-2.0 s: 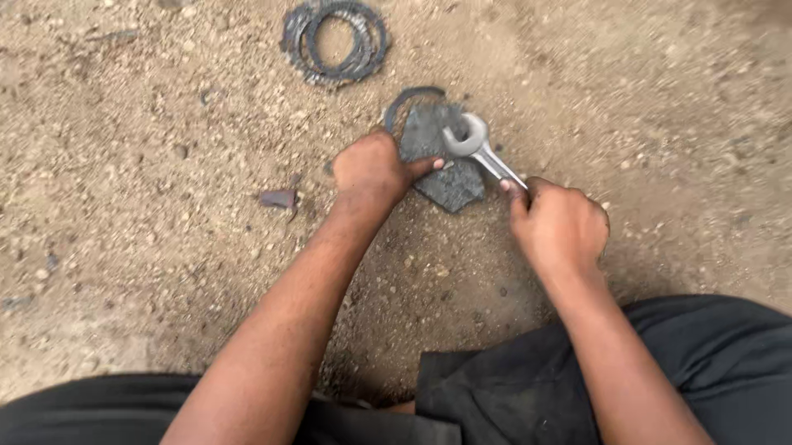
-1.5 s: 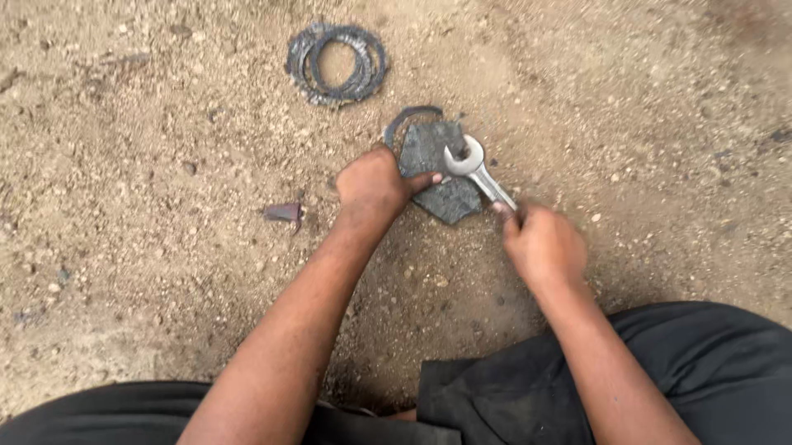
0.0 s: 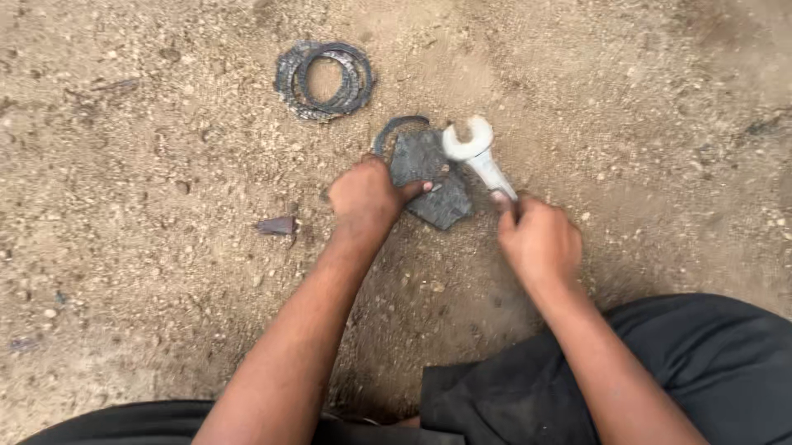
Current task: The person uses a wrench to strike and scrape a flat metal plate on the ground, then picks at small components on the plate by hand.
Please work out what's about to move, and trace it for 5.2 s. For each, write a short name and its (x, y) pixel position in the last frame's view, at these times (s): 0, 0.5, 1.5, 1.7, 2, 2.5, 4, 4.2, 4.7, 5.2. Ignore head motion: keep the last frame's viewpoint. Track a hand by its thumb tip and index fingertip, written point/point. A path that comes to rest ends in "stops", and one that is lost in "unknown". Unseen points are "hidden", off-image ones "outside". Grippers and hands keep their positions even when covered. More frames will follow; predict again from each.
silver double open-ended wrench: (510, 200) (546, 180) (483, 263) (435, 261) (453, 234) (489, 203) (493, 194) (499, 193) (498, 184) (504, 181)
left hand: (433, 181)/(380, 169) (425, 177)/(371, 192) (445, 187)/(443, 195) (410, 186)/(413, 173) (431, 159)/(402, 105) (426, 196)/(410, 147) (448, 224)/(420, 166) stops
right hand: (496, 199)/(511, 208) (533, 182)/(532, 192) (470, 257)/(452, 233) (476, 250)/(456, 216) (449, 254)/(445, 250) (491, 205)/(484, 210) (471, 180)/(481, 189) (477, 181)/(485, 193) (476, 162)/(476, 173) (476, 169)/(482, 185)

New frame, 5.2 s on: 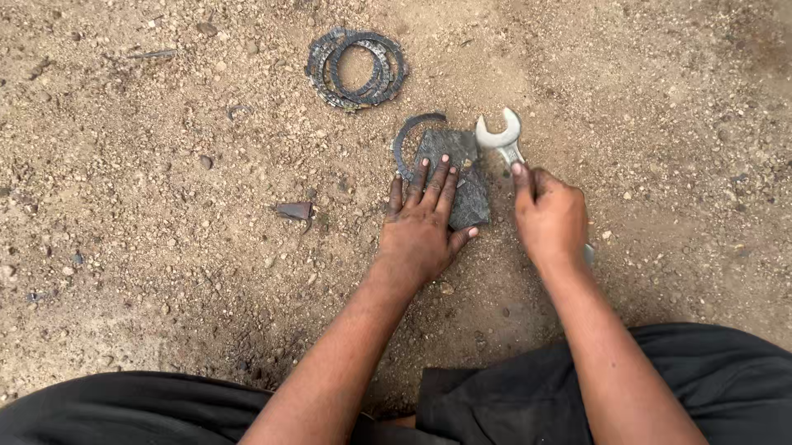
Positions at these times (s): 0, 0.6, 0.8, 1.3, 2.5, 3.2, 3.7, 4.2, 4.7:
silver double open-ended wrench: (537, 193) (542, 195) (535, 196) (535, 204) (531, 214) (541, 195) (533, 208) (532, 215) (530, 216)
left hand: (476, 232)/(451, 171) (478, 234)/(452, 169) (475, 235)/(450, 170) (480, 236)/(455, 169) (444, 215)/(446, 187) (437, 222)/(445, 187) (450, 221)/(451, 187) stops
right hand: (509, 178)/(513, 195) (512, 175)/(518, 196) (508, 180)/(521, 194) (502, 188)/(521, 195) (498, 198)/(514, 209) (512, 183)/(514, 196) (509, 186)/(520, 202) stops

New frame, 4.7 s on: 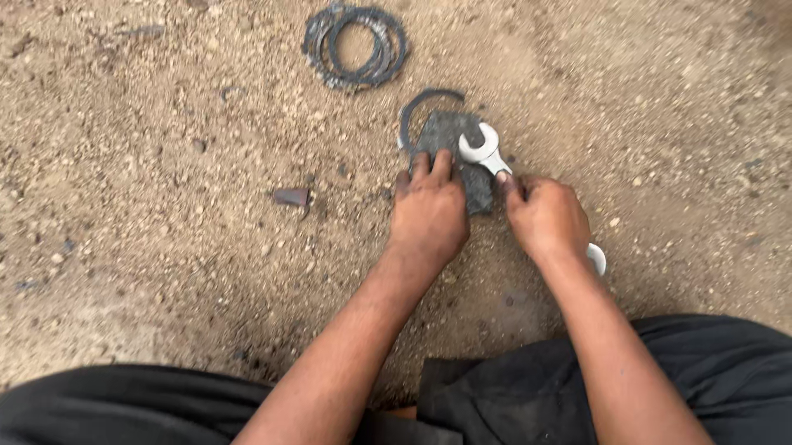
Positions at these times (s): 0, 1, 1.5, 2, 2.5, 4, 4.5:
silver double open-ended wrench: (532, 200) (530, 203) (528, 214) (542, 202) (540, 193) (536, 201) (555, 184)
left hand: (451, 203)/(450, 174) (451, 203)/(450, 188) (455, 207)/(454, 197) (451, 211)/(453, 204) (452, 198)/(454, 188) (452, 205)/(450, 200) (455, 204)/(454, 195)
right hand: (510, 172)/(515, 186) (512, 167)/(520, 186) (501, 183)/(502, 199) (510, 185)/(522, 194) (511, 166)/(528, 181) (507, 179)/(522, 202) (523, 162)/(537, 174)

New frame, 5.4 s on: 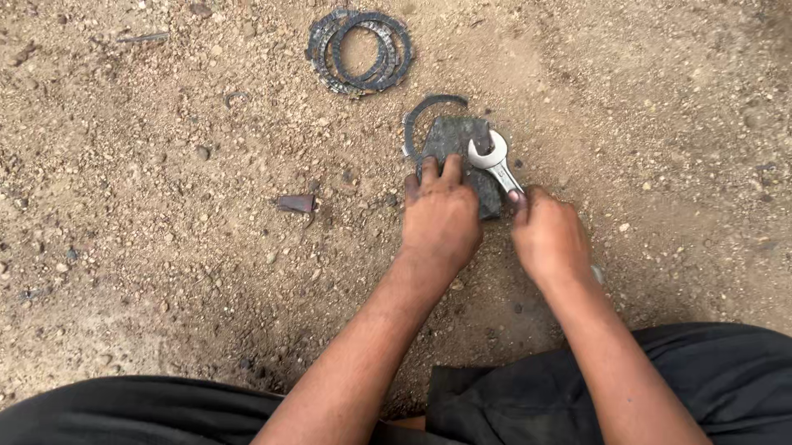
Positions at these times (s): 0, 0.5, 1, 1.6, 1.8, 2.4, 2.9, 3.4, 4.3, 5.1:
silver double open-ended wrench: (531, 213) (548, 180) (540, 198) (562, 179) (555, 198) (545, 208) (565, 173) (540, 208) (558, 172) (540, 190)
left hand: (464, 208)/(460, 199) (458, 209)/(455, 203) (461, 215)/(456, 164) (444, 212)/(461, 158) (442, 205)/(465, 155) (445, 199)/(465, 157) (441, 197)/(462, 159) (443, 197)/(465, 158) (436, 193)/(466, 156) (441, 200)/(461, 157)
right hand: (523, 193)/(528, 195) (536, 180)/(533, 185) (528, 180)/(526, 183) (536, 162)/(540, 179) (533, 182)/(536, 189) (528, 184)/(533, 190) (542, 162)/(542, 163) (524, 185)/(527, 199) (541, 163)/(537, 171) (527, 161)/(523, 184)

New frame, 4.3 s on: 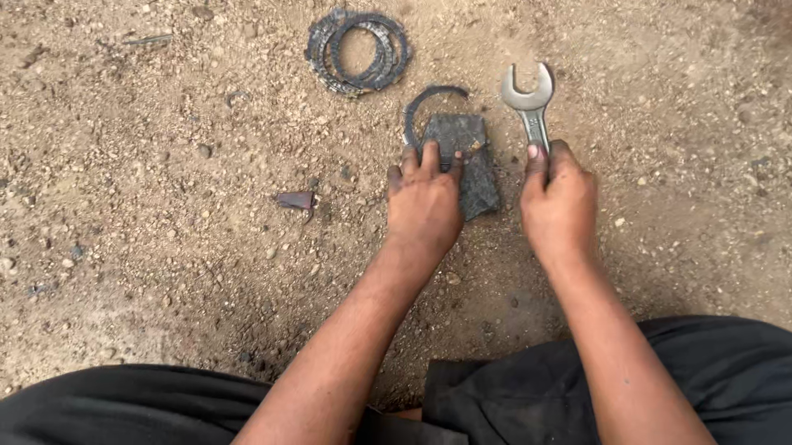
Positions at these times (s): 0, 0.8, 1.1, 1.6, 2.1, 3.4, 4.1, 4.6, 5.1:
silver double open-ended wrench: (546, 171) (529, 189) (544, 173) (529, 198) (543, 176) (544, 167) (532, 186) (526, 202) (545, 170)
right hand: (529, 162)/(526, 171) (516, 160)/(513, 183) (521, 161)/(525, 173) (513, 172)/(513, 173) (519, 158)/(520, 177) (530, 161)/(527, 168) (520, 187)/(512, 179) (511, 178)/(510, 191) (521, 161)/(516, 171)

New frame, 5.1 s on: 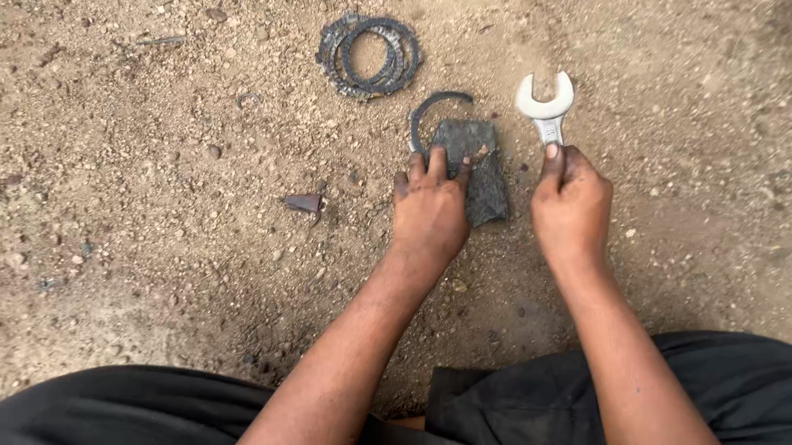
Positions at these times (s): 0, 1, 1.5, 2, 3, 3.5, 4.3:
silver double open-ended wrench: (559, 176) (548, 183) (551, 189) (546, 180) (545, 182) (560, 167) (556, 180)
right hand: (535, 166)/(529, 176) (524, 163)/(528, 187) (520, 167)/(528, 176) (529, 164)/(528, 175) (519, 168)/(525, 185) (549, 157)/(543, 164) (537, 174)/(536, 175)

